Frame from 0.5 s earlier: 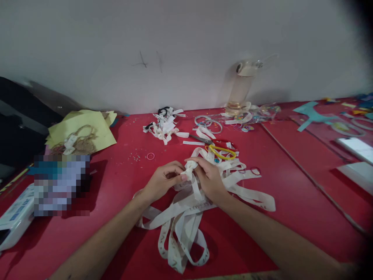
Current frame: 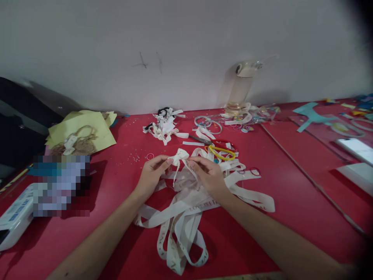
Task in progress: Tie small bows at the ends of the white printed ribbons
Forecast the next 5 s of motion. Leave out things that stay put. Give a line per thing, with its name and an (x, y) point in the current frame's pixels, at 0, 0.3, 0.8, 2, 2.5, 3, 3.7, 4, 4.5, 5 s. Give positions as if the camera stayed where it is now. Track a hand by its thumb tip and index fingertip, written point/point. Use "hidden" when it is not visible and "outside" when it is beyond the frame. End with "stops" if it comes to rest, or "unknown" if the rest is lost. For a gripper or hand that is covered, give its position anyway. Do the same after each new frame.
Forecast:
small white ribbon bow: (180, 158) (172, 147) (166, 133) hidden hidden hidden hidden hidden hidden hidden
white printed ribbon: (185, 185) (185, 185) (183, 177) (176, 160) (185, 158) (182, 158) (204, 148) (206, 167) (180, 171) (194, 163)
left hand: (172, 161)/(172, 163) (164, 152)/(166, 154) (164, 136)/(163, 128) (157, 153)/(158, 151) (159, 155)/(157, 149) (173, 166)/(178, 166) (173, 167)/(180, 174) (171, 165)/(180, 167) (172, 170)/(182, 165) (180, 167)/(179, 171)
right hand: (191, 163)/(186, 160) (187, 168)/(182, 167) (185, 171)/(181, 171) (186, 169)/(180, 167) (190, 176)/(179, 163) (181, 192)/(177, 162) (230, 146)/(236, 133) (240, 146)/(227, 139) (188, 174)/(183, 171) (211, 161)/(203, 145)

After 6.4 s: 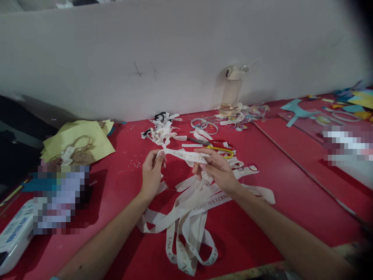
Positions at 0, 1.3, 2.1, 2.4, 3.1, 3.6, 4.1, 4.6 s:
white printed ribbon: (186, 156) (185, 161) (203, 163) (199, 166) (197, 169) (195, 171) (203, 168) (199, 174)
left hand: (163, 154)/(165, 157) (187, 174)/(191, 169) (191, 180)/(190, 191) (192, 181)/(193, 189) (188, 173)/(185, 183) (190, 172)/(190, 176) (193, 181)/(191, 191) (190, 176)/(195, 183)
right hand: (202, 164)/(196, 154) (195, 179)/(179, 165) (206, 180)/(200, 164) (194, 179)/(192, 167) (204, 161)/(200, 156) (199, 167)/(199, 155) (218, 148)/(216, 141) (205, 158)/(203, 148)

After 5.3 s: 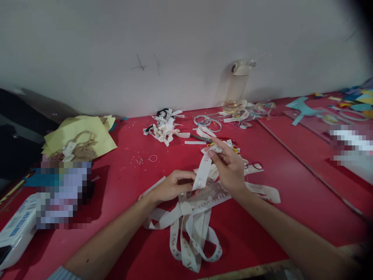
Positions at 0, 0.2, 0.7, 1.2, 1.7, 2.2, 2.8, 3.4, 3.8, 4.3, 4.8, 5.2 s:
white printed ribbon: (203, 170) (203, 169) (194, 176) (183, 174) (186, 179) (190, 179) (196, 203) (190, 186) (195, 190) (200, 194) (203, 187) (201, 186)
left hand: (199, 187)/(205, 189) (197, 191)/(201, 193) (188, 180)/(203, 184) (189, 179)/(198, 182) (193, 191)/(199, 204) (197, 190)/(204, 197) (222, 234)/(241, 274) (211, 204)/(217, 218) (218, 211)/(222, 223) (217, 215)/(225, 225) (213, 214)/(225, 225) (214, 207)/(223, 219)
right hand: (211, 152)/(212, 137) (217, 148)/(221, 134) (206, 168)/(199, 145) (200, 171)/(188, 157) (199, 168)/(188, 163) (196, 181)/(187, 160) (197, 170)/(191, 168) (196, 184)/(186, 169) (196, 181)/(189, 178) (197, 181)/(188, 178) (209, 163)/(201, 159) (205, 165)/(199, 163)

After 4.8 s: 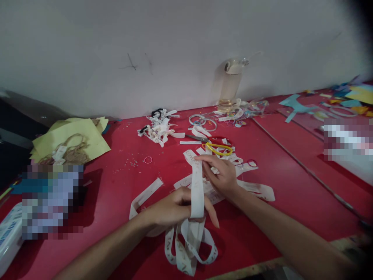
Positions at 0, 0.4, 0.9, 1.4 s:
white printed ribbon: (197, 189) (195, 187) (185, 181) (186, 179)
left hand: (207, 216)/(219, 227) (208, 209)/(217, 221) (193, 187)/(204, 180) (193, 184)/(203, 175)

